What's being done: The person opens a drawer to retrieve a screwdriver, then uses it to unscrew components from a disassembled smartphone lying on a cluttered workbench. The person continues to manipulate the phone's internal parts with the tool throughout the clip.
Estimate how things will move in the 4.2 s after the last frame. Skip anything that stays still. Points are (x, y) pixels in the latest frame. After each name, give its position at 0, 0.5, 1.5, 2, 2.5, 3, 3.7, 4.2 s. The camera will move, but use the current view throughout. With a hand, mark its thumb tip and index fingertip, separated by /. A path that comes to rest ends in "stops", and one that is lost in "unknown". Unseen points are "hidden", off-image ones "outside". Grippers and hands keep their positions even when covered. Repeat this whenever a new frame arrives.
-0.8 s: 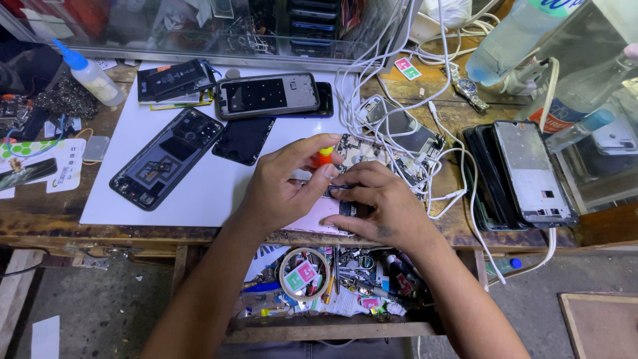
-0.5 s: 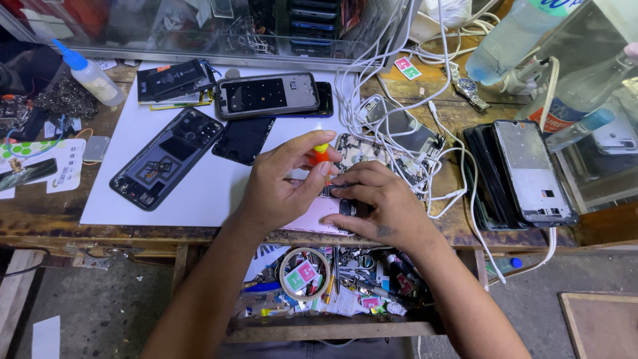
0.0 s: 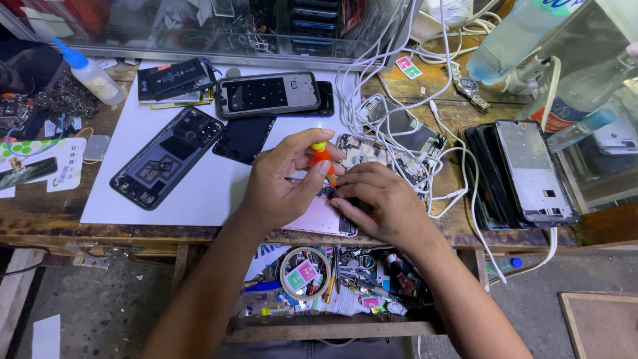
orange and yellow screwdriver: (324, 164) (288, 139) (290, 140) (291, 139) (293, 140) (331, 160) (319, 152) (321, 154)
left hand: (324, 167)/(327, 133) (286, 135)/(273, 103) (288, 136)/(276, 104) (290, 138)/(276, 104) (293, 138)/(280, 105) (332, 163)/(329, 131) (319, 148)/(315, 118) (318, 150)/(315, 120)
right hand: (337, 206)/(339, 195) (335, 208)/(339, 199) (337, 209)/(335, 201) (343, 252)/(340, 181) (347, 251)/(346, 180) (345, 251)/(348, 171) (347, 252)/(346, 179) (342, 205)/(344, 186)

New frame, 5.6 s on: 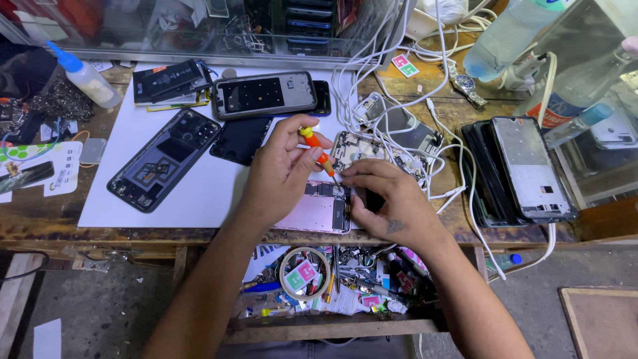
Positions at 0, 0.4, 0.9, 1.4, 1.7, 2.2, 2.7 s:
orange and yellow screwdriver: (320, 155) (318, 153) (300, 141) stops
left hand: (318, 151)/(315, 122) (315, 150)/(313, 123) (295, 131)/(283, 107) (290, 128)/(278, 105) stops
right hand: (356, 204)/(347, 183) (356, 206)/(346, 182) (346, 202)/(342, 190) (338, 199)/(342, 187) (336, 193)/(342, 187) (330, 208)/(328, 203) (333, 208)/(333, 200)

